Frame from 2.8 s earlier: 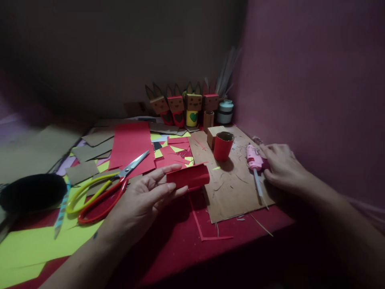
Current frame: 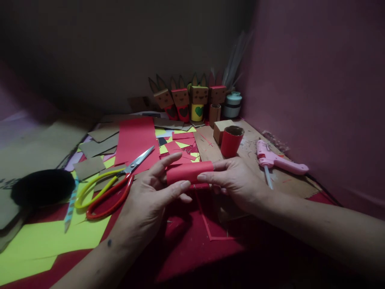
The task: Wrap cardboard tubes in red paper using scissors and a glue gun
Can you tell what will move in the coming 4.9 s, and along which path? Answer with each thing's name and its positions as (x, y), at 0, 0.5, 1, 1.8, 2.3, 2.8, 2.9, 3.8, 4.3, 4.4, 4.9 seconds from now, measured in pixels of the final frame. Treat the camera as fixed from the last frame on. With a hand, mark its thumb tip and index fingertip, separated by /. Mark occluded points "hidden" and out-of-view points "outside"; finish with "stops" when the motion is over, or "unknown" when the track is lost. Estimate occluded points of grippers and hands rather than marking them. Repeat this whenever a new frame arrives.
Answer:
red paper-wrapped tube: (190, 173) (184, 171) (190, 169) (194, 167) (193, 168) (190, 167) (192, 168) (192, 166) (185, 168) (189, 174) (199, 176)
left hand: (193, 182)/(182, 154) (186, 176)/(175, 154) (191, 178)/(180, 152) (189, 173)/(181, 151) (196, 179)/(181, 153) (191, 171)/(181, 150) (188, 174)/(182, 149) (179, 167)/(172, 152) (176, 167)/(168, 153) (177, 167)/(170, 154) (183, 175)/(184, 159)
right hand: (192, 178)/(193, 177) (196, 175)/(199, 185) (193, 174)/(189, 167) (196, 169)/(191, 165) (194, 173)/(190, 166) (201, 167)/(192, 165) (201, 167)/(198, 166) (205, 170)/(209, 174) (206, 172)/(197, 155) (204, 173)/(194, 161) (204, 174)/(196, 159)

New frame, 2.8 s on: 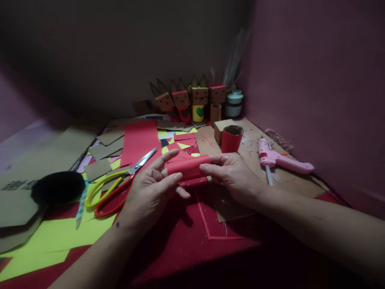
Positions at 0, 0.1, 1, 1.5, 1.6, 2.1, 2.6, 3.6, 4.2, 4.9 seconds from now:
red paper-wrapped tube: (189, 168) (190, 169) (191, 166) (184, 169) (187, 174) (197, 176) (201, 195) (181, 172) (186, 171) (198, 175)
left hand: (189, 172)/(181, 151) (186, 174)/(182, 150) (178, 168)/(171, 153) (175, 168)/(168, 154) (175, 167)/(171, 155) (182, 176)/(182, 160) (184, 184)/(193, 179) (178, 183)/(177, 187) (181, 166)/(179, 155) (197, 178)/(208, 192)
right hand: (198, 167)/(190, 166) (199, 168)/(196, 166) (203, 170)/(207, 175) (204, 172)/(196, 156) (202, 173)/(193, 161) (202, 174)/(195, 160) (202, 190)/(191, 180) (204, 166)/(200, 150) (202, 163)/(195, 164) (191, 192)/(188, 169)

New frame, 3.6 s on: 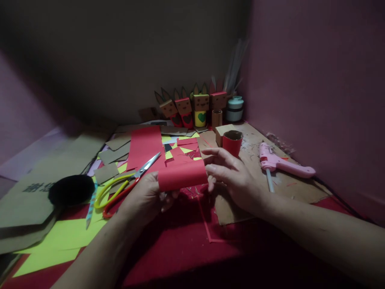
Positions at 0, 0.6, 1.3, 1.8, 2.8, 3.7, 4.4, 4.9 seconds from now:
red paper-wrapped tube: (182, 176) (188, 175) (199, 179) (204, 176) (208, 178) (209, 186) (219, 185) (216, 179)
scissors with red and yellow handles: (132, 178) (132, 178) (132, 178) (132, 178) hidden hidden (150, 252) (153, 245)
left hand: (179, 186)/(179, 191) (183, 170)/(181, 160) (197, 181)/(208, 196) (176, 168)/(179, 181) unknown
right hand: (204, 170)/(201, 155) (202, 167)/(196, 168) (191, 195)/(189, 172) (192, 189)/(193, 172) (197, 204)/(198, 177) (208, 212)/(197, 182) (223, 219)/(209, 191) (213, 206)/(208, 184)

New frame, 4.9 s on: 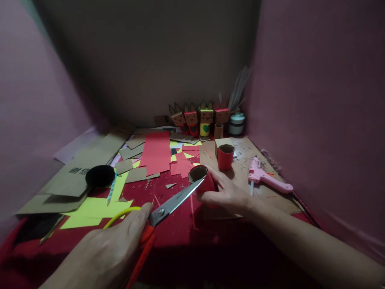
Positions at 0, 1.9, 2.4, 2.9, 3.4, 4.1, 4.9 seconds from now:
red paper-wrapped tube: (203, 181) (200, 184) (198, 187) stops
right hand: (197, 200)/(197, 184) (194, 208)/(193, 189) (195, 211)/(193, 193) (196, 212)/(195, 198) (197, 211)/(189, 191) (191, 209)/(190, 190) (192, 204)/(191, 185)

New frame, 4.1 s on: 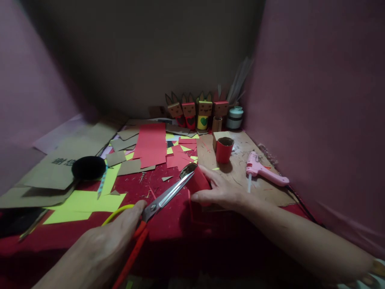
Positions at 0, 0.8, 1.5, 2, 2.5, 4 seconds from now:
scissors with red and yellow handles: (147, 213) (148, 213) (150, 211) (152, 210) (154, 208) (160, 210)
left hand: (121, 239)/(145, 205) (123, 240)/(146, 205) (127, 245)/(148, 198) unknown
right hand: (190, 202)/(188, 183) (191, 197)/(189, 178) (189, 200)/(190, 179) (187, 201)/(191, 176) (189, 200)/(191, 178) (189, 190)/(193, 171)

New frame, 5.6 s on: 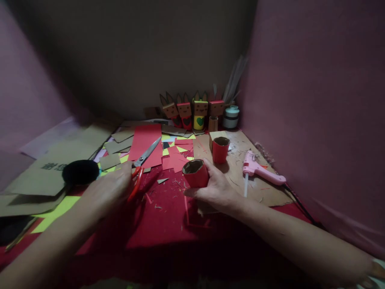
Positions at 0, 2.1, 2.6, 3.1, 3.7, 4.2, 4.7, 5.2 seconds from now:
red paper-wrapped tube: (196, 174) (204, 130) stops
bare brown cardboard tube: (213, 124) (219, 119) (198, 117) (181, 154) (167, 166) (170, 166) (170, 167) (166, 170)
red paper sheet: (146, 143) (146, 143) (146, 143) (146, 143) (153, 146) (124, 112) (138, 119) (143, 119)
left hand: (134, 176)/(132, 181) (214, 119)/(212, 120) (187, 123)/(185, 128) (168, 159)/(171, 155) (142, 142)/(139, 141) (112, 126)/(111, 125) (130, 131)/(127, 128) (139, 133)/(138, 131)

